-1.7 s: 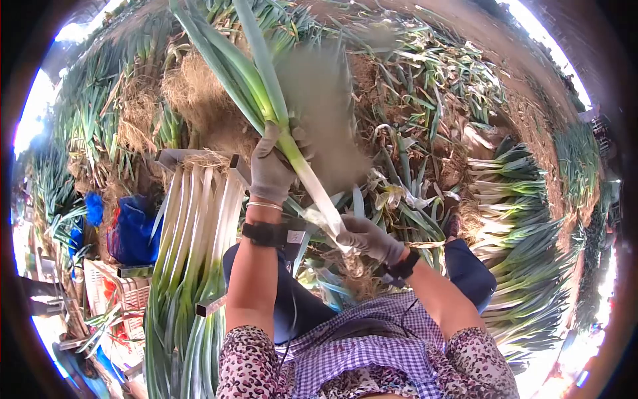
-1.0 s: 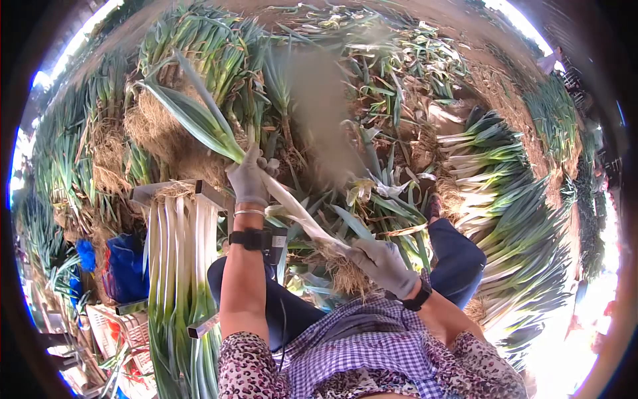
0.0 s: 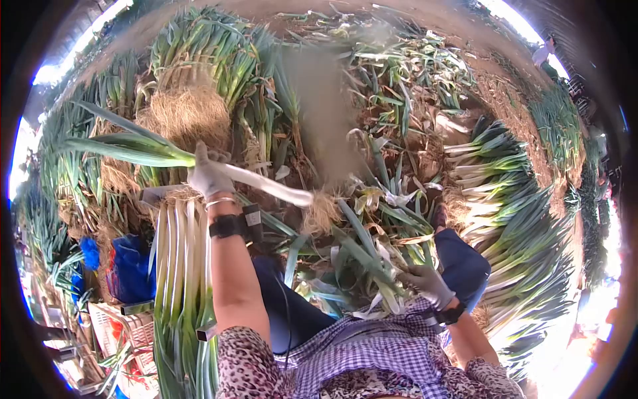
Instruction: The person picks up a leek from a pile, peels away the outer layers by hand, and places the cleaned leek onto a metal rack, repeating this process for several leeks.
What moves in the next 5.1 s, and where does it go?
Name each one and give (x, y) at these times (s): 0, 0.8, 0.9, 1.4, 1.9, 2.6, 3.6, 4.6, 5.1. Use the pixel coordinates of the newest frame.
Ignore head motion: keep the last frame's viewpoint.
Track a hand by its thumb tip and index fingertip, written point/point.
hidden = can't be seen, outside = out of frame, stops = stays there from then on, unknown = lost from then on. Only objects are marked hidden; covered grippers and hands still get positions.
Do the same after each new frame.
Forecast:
leek with white stalk and green leaves: (194, 161) (240, 155) (237, 155) (209, 165) (209, 163) (204, 167) (237, 158) (240, 155) (502, 171)
left hand: (202, 142)/(207, 152) (253, 140)/(255, 146) (254, 143)/(257, 149) (228, 156)/(233, 150) (221, 155)/(231, 148) (213, 166)/(224, 160) (253, 150)/(245, 147) (251, 144)/(257, 146) (479, 152)/(477, 149)
right hand: (397, 275)/(398, 268) (311, 196)/(316, 192) (309, 200)/(315, 198) (380, 186)/(374, 185) (320, 222)/(323, 220) (349, 246)/(353, 241) (334, 248)/(336, 235) (417, 291)/(417, 257) (500, 274)/(504, 251)

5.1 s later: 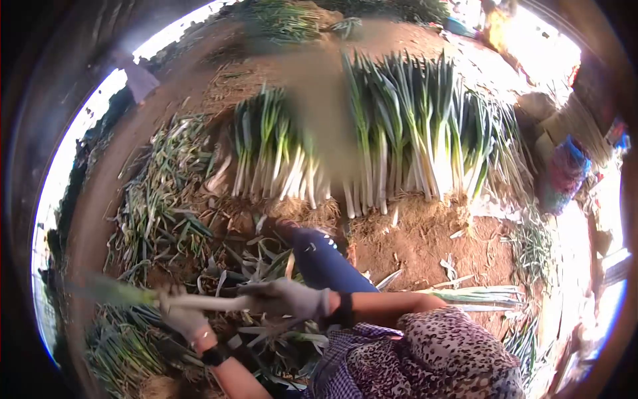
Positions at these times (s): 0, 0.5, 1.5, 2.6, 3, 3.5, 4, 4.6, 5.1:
leek with white stalk and green leaves: (159, 298) (399, 138) hidden hidden hidden hidden hidden hidden hidden
leek with broad green leaves: hidden hidden hidden (213, 334) (198, 369) (190, 385) (187, 380) (190, 392) (187, 387)
left hand: (160, 290)/(162, 283) (239, 246)/(234, 237) (205, 380)/(204, 376) (208, 372)/(210, 369) (187, 376)/(187, 365) (189, 387)/(183, 383) (186, 386)/(181, 376) (185, 393)/(179, 386) (179, 398)/(170, 383)
right hand: (257, 307)/(242, 288) (403, 204)/(404, 200) (194, 309)/(192, 304) (251, 342)/(254, 338) (259, 359)/(248, 351) (252, 345)/(252, 338) (209, 379)/(203, 370) (259, 365)/(256, 356) (204, 386)/(195, 378)

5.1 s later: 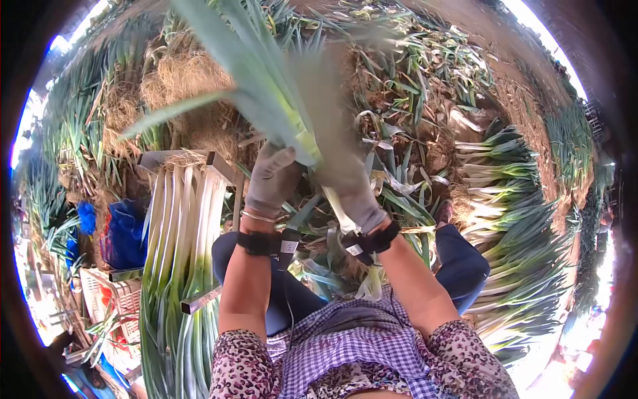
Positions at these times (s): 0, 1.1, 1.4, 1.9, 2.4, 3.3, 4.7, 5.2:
leek with broad green leaves: (307, 152) (260, 154) (285, 154) (285, 152) (270, 159) (258, 127) (233, 134) (238, 140)
left hand: (293, 144)/(305, 119) (259, 141)/(257, 132) (279, 144)/(279, 130) (288, 148)/(288, 136) (271, 138)/(265, 132) (282, 122)/(279, 129) (239, 115)/(238, 125) (245, 119)/(246, 131)
right hand: (314, 179)/(320, 159) (389, 245)/(398, 232) (302, 183)/(311, 160) (310, 190)/(311, 179) (350, 229)/(348, 219) (378, 264)/(379, 261) (329, 225)/(323, 217) (336, 197)/(331, 189)

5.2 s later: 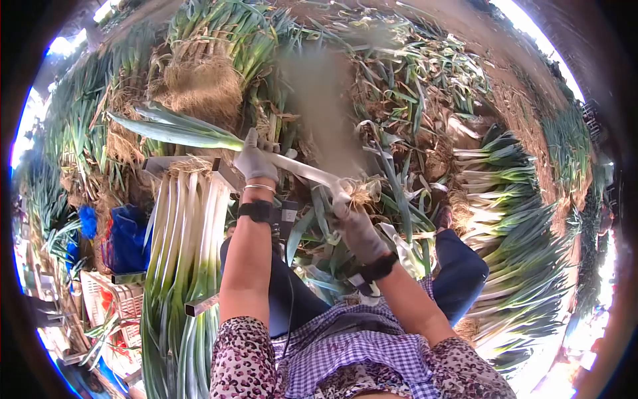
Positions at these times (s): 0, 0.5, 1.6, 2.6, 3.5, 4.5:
leek with broad green leaves: (244, 147) (246, 144) (286, 154) (254, 145) (253, 125) (226, 139)
left hand: (251, 126)/(251, 138) (254, 128)/(256, 138) (302, 149)/(299, 152) (262, 126)/(263, 136) (259, 111)/(265, 111) (241, 122)/(237, 128)
right hand: (339, 202)/(334, 194) (366, 224)/(366, 209) (374, 258)/(363, 266) (349, 196)/(363, 165) (341, 195)/(347, 187) (372, 226)/(375, 217)

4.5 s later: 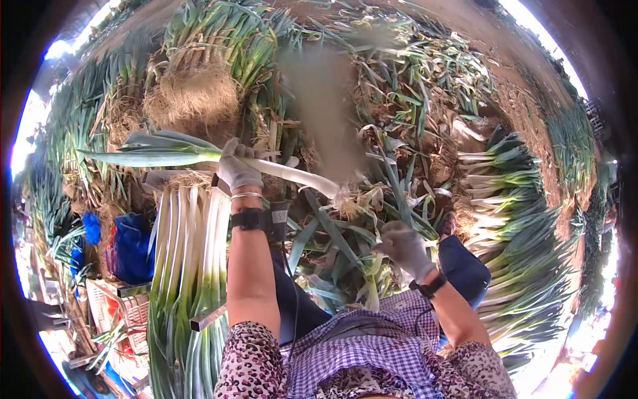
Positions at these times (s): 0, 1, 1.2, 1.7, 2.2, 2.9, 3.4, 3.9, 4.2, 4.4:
leek with broad green leaves: (223, 156) (229, 159) (286, 173) (444, 216) (154, 291) (177, 283) (208, 195) hidden hidden hidden
left hand: (238, 138)/(234, 145) (242, 143)/(247, 150) (311, 163)/(311, 169) (428, 213)/(416, 160) (164, 305)/(153, 289) (186, 280)/(179, 261) (287, 200)/(289, 185) (366, 138)/(374, 119) (533, 143)/(539, 111) (600, 228)/(609, 193)
right hand: (372, 244)/(376, 234) (393, 283)/(388, 278) (378, 240)/(382, 212) (540, 240)/(560, 216) (318, 230)/(306, 225) (300, 199)/(301, 201) (309, 141)/(315, 136) (335, 217)/(331, 211) (366, 234)/(364, 224) (379, 241)/(378, 230)

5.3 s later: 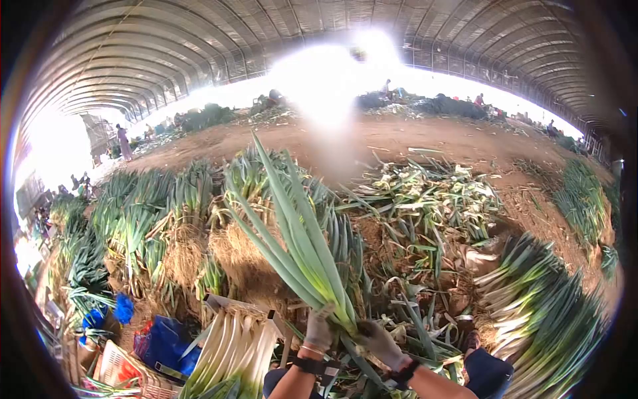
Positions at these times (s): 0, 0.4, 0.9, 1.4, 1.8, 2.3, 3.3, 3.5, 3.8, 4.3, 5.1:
leek with fanned green leaves: (334, 299) (323, 305) (338, 314) (307, 300) (319, 310) (302, 301) (349, 324) (362, 325) (374, 323) (367, 322) (320, 299)
left hand: (333, 302)/(336, 294) (317, 303)/(316, 297) (331, 308)/(335, 296) (308, 297)/(317, 291) (313, 299)/(325, 289) (299, 294)/(306, 291) (360, 324)/(361, 306) (374, 330)/(377, 306) (382, 330)/(393, 306) (376, 328)/(392, 303) (344, 292)/(334, 278)
right hand: (355, 339)/(357, 324) (335, 335)/(337, 327) (353, 353)/(350, 338) (352, 339)/(353, 332) (340, 328)/(343, 314) (362, 367)/(366, 361) (371, 336)/(374, 331) (385, 336)/(384, 334) (391, 338)/(391, 330) (396, 339)/(389, 329) (393, 354)/(391, 338)

